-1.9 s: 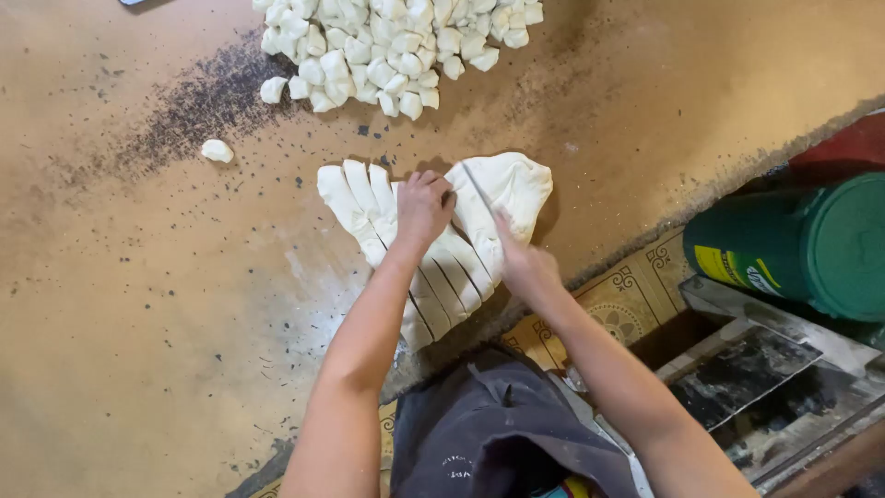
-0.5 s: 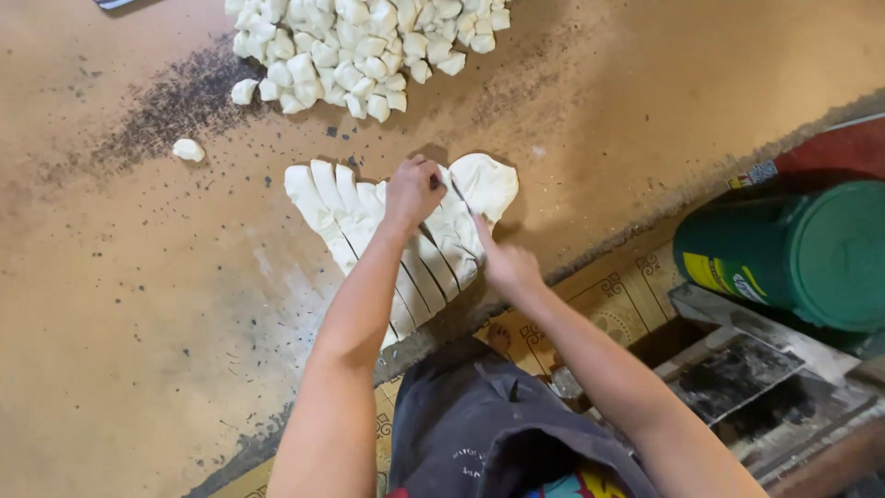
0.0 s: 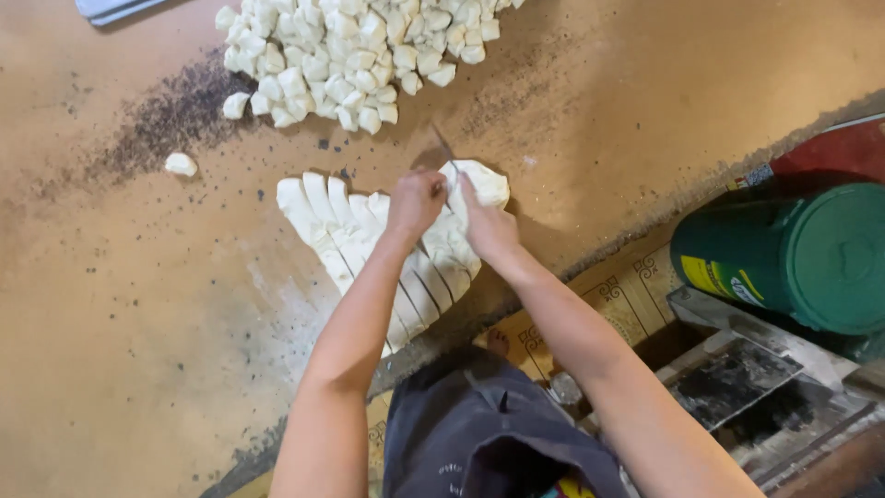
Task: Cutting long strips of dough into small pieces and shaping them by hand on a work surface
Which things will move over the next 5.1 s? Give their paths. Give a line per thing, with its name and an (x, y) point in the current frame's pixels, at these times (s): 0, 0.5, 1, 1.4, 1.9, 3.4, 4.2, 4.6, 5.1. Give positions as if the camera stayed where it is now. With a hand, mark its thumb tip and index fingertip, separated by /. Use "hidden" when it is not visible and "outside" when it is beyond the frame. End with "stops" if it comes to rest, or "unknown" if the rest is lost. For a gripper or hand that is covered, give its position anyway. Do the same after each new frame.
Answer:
knife with wooden handle: (455, 166) (539, 277) (475, 172) (559, 292) (472, 149) outside stops
short dough strip: hidden hidden (487, 170) (487, 170) (487, 170) (584, 159) (559, 106) (568, 121) (550, 96)
left hand: (445, 190)/(446, 185) (453, 184)/(451, 178) (465, 175)/(463, 174) (483, 177)/(479, 170) (481, 190)/(477, 189) (633, 146)/(642, 135) (540, 216)/(515, 198) (583, 230)/(561, 222) (582, 230)/(558, 219)
right hand: (470, 222)/(460, 177) (558, 326)/(545, 287) (497, 225)/(481, 176) (584, 338)/(572, 300) (503, 203)/(487, 159) (636, 159)/(627, 89) (519, 81)/(523, 28) (581, 137)/(558, 118) (566, 123)/(556, 109)

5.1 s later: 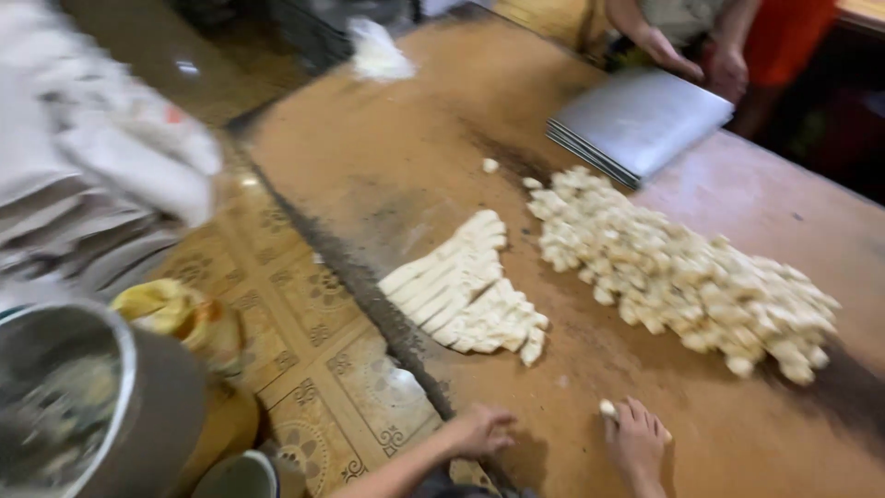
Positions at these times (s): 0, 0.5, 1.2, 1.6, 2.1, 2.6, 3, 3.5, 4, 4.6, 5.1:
short dough strip: (633, 421) (601, 416) (593, 440) (576, 417) (569, 387) (541, 462) hidden hidden hidden hidden hidden
short dough strip: (532, 346) (532, 346) (532, 346) (532, 346) (532, 346) (532, 346) (529, 361) (523, 370) (592, 457) (604, 426) (590, 399)
small dough piece: hidden hidden hidden hidden (632, 379) (636, 360) stops
left hand: (513, 440)/(517, 419) (584, 400)/(616, 386) (585, 456)/(582, 456) (571, 424)/(631, 391) (551, 382)/(589, 358) (544, 434)/(550, 441) (530, 360)/(536, 362) (533, 401)/(527, 378) (477, 360)/(478, 354) (510, 395)/(516, 383) (590, 407)/(604, 402)
right hand: (608, 418)/(615, 404) (596, 402)/(602, 388) (602, 432)/(614, 439) (583, 419)/(593, 424) (581, 386)/(620, 368) (562, 380)/(579, 398) (553, 431)/(567, 412) (582, 451)/(616, 434) (592, 475)/(607, 452) (563, 398)/(607, 390) (580, 429)/(597, 402)

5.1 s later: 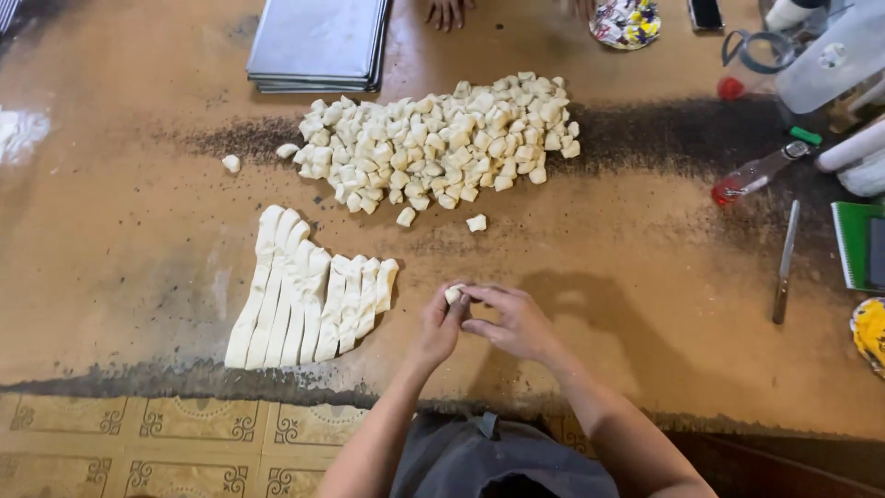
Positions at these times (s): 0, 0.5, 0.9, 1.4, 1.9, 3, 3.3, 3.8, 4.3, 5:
short dough strip: (455, 293) (436, 280) (460, 296) (455, 296) (452, 331) hidden hidden hidden hidden hidden
dough strip: (386, 284) (386, 284) (386, 284) (386, 284) (386, 284) (502, 331) (480, 296) (450, 292) (448, 290) (455, 309)
left hand: (464, 295)/(470, 282) (441, 300)/(436, 243) (468, 302)/(467, 301) (457, 317)/(463, 277) (459, 336)/(471, 332) (507, 355)/(504, 344) (485, 313)/(475, 272) (465, 312)/(468, 284) (434, 313)/(448, 259) (445, 317)/(460, 262)
right hand: (466, 322)/(460, 292) (433, 283)/(434, 274) (454, 300)/(455, 290) (469, 307)/(477, 253) (455, 279)/(476, 276) (472, 324)/(471, 315) (456, 292)/(460, 293) (429, 306)/(441, 278) (431, 308)/(436, 283) (447, 319)/(458, 316)

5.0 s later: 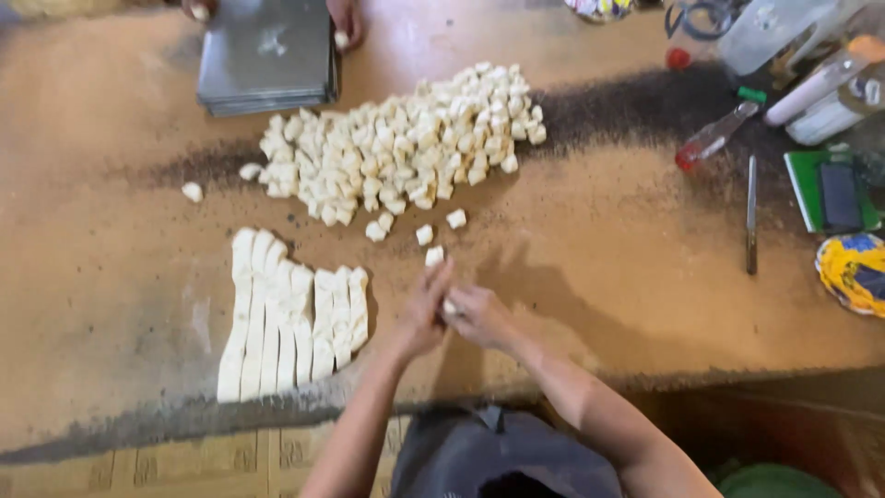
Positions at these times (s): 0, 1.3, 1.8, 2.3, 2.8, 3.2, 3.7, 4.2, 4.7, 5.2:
dough strip: (449, 304) (456, 295) (424, 284) (458, 300) hidden hidden hidden hidden hidden hidden
dough strip: (358, 306) (358, 306) (358, 306) (358, 306) (358, 306) (357, 292) (460, 305) (471, 329) (414, 287) (413, 288)
left hand: (441, 313)/(450, 257) (461, 317)/(461, 317) (445, 306)/(443, 281) (458, 315)/(455, 320) (452, 350)/(451, 323) (372, 320)/(348, 262) (438, 341)/(438, 317) (462, 305)/(466, 290) (431, 293)/(431, 272) (408, 300)/(409, 259)
right hand: (443, 315)/(454, 311) (446, 320)/(459, 292) (447, 277)/(458, 244) (451, 280)/(465, 285) (438, 294)/(435, 290) (360, 275)/(364, 264) (477, 289)/(490, 287) (416, 296)/(428, 307) (410, 292)/(402, 275) (416, 292)/(416, 265)

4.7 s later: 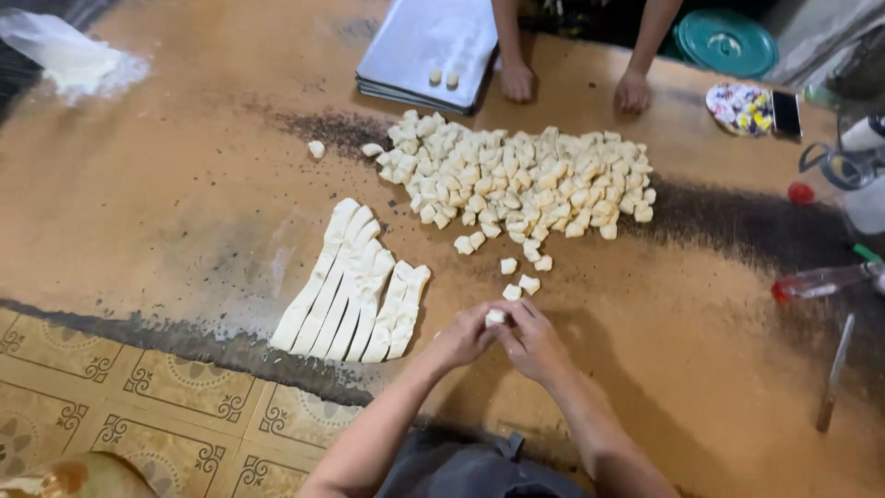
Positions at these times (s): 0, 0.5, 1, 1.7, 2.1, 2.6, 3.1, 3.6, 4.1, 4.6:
dough strip: (494, 321) (487, 320) (506, 360) (491, 326) (517, 351) (503, 326) (499, 320) (519, 319) (539, 371) hidden
left hand: (501, 332)/(508, 312) (477, 330)/(492, 292) (517, 365)/(526, 363) (490, 350)/(499, 316) (518, 363)/(509, 372) (505, 338)/(519, 323) (488, 328)/(522, 290) (502, 342)/(526, 295) (547, 370)/(547, 377) (516, 274)/(504, 248)
right hand: (492, 325)/(490, 306) (487, 325)/(496, 300) (523, 323)/(525, 315) (497, 336)/(512, 308) (514, 323)/(527, 329) (485, 334)/(494, 322) (491, 327)/(494, 317) (518, 335)/(528, 310) (522, 333)/(538, 322) (514, 272)/(524, 265)

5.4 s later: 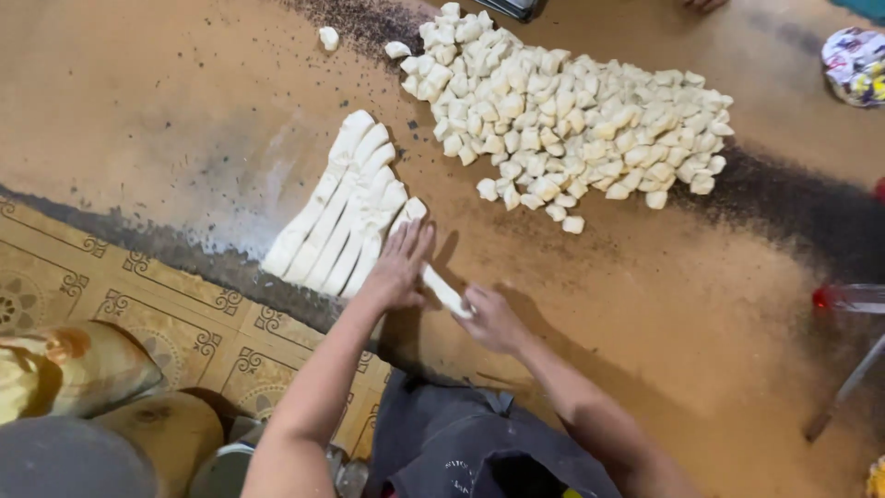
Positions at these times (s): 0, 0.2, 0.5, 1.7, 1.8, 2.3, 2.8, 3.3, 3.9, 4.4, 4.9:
long dough strip: (445, 292) (523, 353) (582, 332) (494, 335) (501, 350) (484, 324) (496, 303) (480, 321) (504, 313) (512, 293) (531, 345)
left hand: (427, 313)/(434, 229) (463, 333)/(464, 315) (460, 325)/(461, 312) (545, 334)/(542, 338) (549, 374)/(545, 378) (528, 323)/(517, 331) (512, 301)/(518, 296) (488, 310)/(506, 281) (483, 319)/(526, 266) (518, 319)/(526, 290) (534, 346)/(542, 347)
right hand: (455, 316)/(466, 310) (555, 368)/(570, 370) (675, 341)/(687, 348) (544, 311)/(553, 310) (543, 312)/(558, 315) (523, 316)/(537, 306) (508, 303)/(510, 292) (503, 327)/(511, 326) (487, 322)/(499, 293) (520, 302)/(543, 267) (530, 289)/(547, 283)

